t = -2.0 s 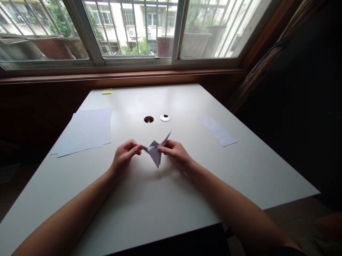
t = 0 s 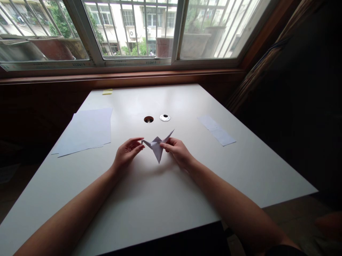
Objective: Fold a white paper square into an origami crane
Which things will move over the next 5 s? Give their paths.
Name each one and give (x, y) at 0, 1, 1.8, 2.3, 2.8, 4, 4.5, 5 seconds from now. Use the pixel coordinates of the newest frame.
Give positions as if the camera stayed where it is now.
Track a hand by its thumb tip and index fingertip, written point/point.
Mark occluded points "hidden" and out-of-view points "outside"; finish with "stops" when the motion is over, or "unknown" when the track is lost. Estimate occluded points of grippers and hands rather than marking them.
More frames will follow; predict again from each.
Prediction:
white paper origami crane: (157, 147) (153, 150) (161, 138) (152, 150) (152, 152) stops
left hand: (143, 147)/(142, 139) (141, 145)/(140, 149) (146, 148)/(145, 139) (149, 151)/(149, 145) (150, 151)/(151, 148) (149, 153)/(149, 152) (147, 155)/(147, 155) (146, 155)/(147, 156)
right hand: (161, 144)/(160, 145) (157, 148)/(157, 148) (168, 138)/(167, 136) (157, 148)/(155, 145) (156, 149)/(156, 147) (157, 154)/(156, 152) stops

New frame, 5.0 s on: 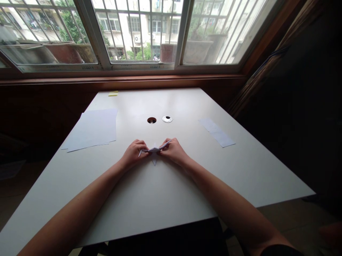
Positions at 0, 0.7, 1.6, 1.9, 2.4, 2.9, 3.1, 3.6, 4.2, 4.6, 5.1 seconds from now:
white paper origami crane: (154, 152) (155, 146) (153, 138) (153, 140) (154, 144) (154, 144) (154, 144) (154, 143) (152, 138) stops
left hand: (149, 153)/(149, 154) (150, 147)/(150, 146) (152, 144)/(151, 138) (150, 146)/(150, 138) (153, 148)/(153, 143) (153, 149)/(153, 143) (152, 147)/(152, 143) (152, 148)/(152, 142) (151, 142)/(147, 142) (149, 140)/(147, 140) (148, 137)/(152, 139)
right hand: (159, 152)/(159, 152) (159, 146)/(158, 144) (157, 139)/(157, 137) (157, 142)/(159, 140) (157, 145)/(159, 145) (157, 145)/(160, 145) (156, 146)/(157, 143) (158, 144)/(158, 142) (156, 142)/(157, 142) (155, 146)/(157, 135) (156, 143)/(155, 143)

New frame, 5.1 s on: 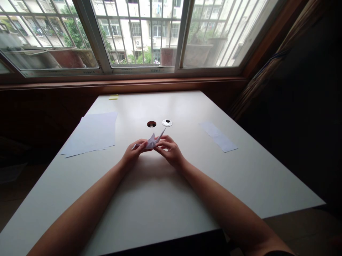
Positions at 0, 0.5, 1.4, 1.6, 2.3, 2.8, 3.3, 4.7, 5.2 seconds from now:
left hand: (147, 143)/(151, 144) (149, 145)/(149, 144) (151, 145)/(151, 146) (155, 151)/(151, 145) (152, 147)/(150, 145) (152, 146)/(150, 145) (152, 148)/(151, 147) stops
right hand: (155, 149)/(154, 149) (155, 146)/(156, 147) (155, 145)/(160, 145) (157, 144)/(161, 144) (158, 144)/(165, 136) (157, 144)/(159, 143) (157, 144)/(160, 141) (156, 145)/(159, 146) (157, 147)/(159, 147)

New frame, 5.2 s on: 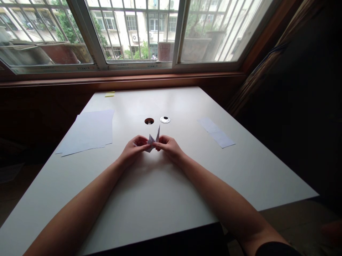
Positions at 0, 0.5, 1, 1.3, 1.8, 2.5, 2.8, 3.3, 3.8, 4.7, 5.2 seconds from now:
white paper origami crane: (152, 142) (153, 139) (152, 141) (155, 144) (152, 138) (153, 137) stops
left hand: (151, 146)/(148, 143) (151, 145)/(148, 139) (152, 146)/(148, 140) (154, 148)/(148, 143) (149, 143)/(145, 139) (150, 143)/(146, 139) (131, 132)/(143, 134) (145, 139)/(145, 137) (143, 139)/(142, 141) (142, 138)/(142, 139) (144, 138)/(145, 138)
right hand: (154, 144)/(157, 144) (154, 142)/(157, 142) (154, 142)/(155, 142) (155, 141)/(157, 141) (154, 143)/(155, 144) (156, 141)/(156, 140) (158, 138)/(159, 137) (159, 138)/(160, 138) (158, 140)/(158, 140) stops

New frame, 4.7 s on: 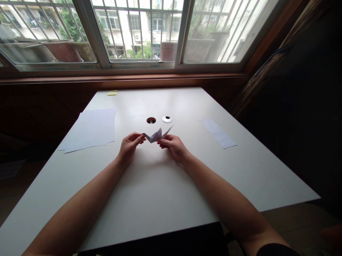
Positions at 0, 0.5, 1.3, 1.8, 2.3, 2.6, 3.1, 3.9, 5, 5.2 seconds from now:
white paper origami crane: (157, 136) (158, 134) (159, 132) (155, 134) (151, 132) (153, 134) (155, 135) (157, 135) (149, 133) (150, 135)
right hand: (159, 141)/(159, 141) (161, 139)/(160, 139) (161, 136)/(161, 137) (158, 139)/(158, 138) (165, 135)/(169, 132) (160, 139)/(159, 131) (159, 140)/(158, 135) (159, 137)/(157, 137) (165, 135)/(166, 132) (158, 139)/(158, 134)

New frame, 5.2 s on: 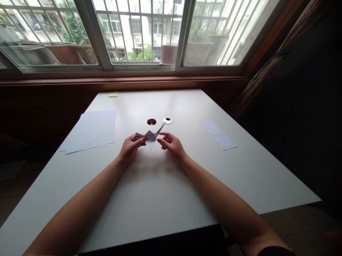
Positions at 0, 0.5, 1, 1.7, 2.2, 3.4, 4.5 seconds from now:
white paper origami crane: (151, 137) (153, 139) (156, 135) (161, 133) (160, 134) (156, 140) (155, 137)
left hand: (146, 139)/(145, 139) (148, 141)/(148, 138) (137, 133)/(143, 133) (137, 134)/(138, 132) (141, 136)/(141, 133) (149, 141)/(148, 139) (147, 140)/(148, 139)
right hand: (158, 140)/(159, 135) (159, 140)/(159, 141) (162, 138)/(162, 138) (167, 134)/(167, 134) (166, 136)/(165, 135) (162, 140)/(162, 139) (164, 137)/(165, 136)

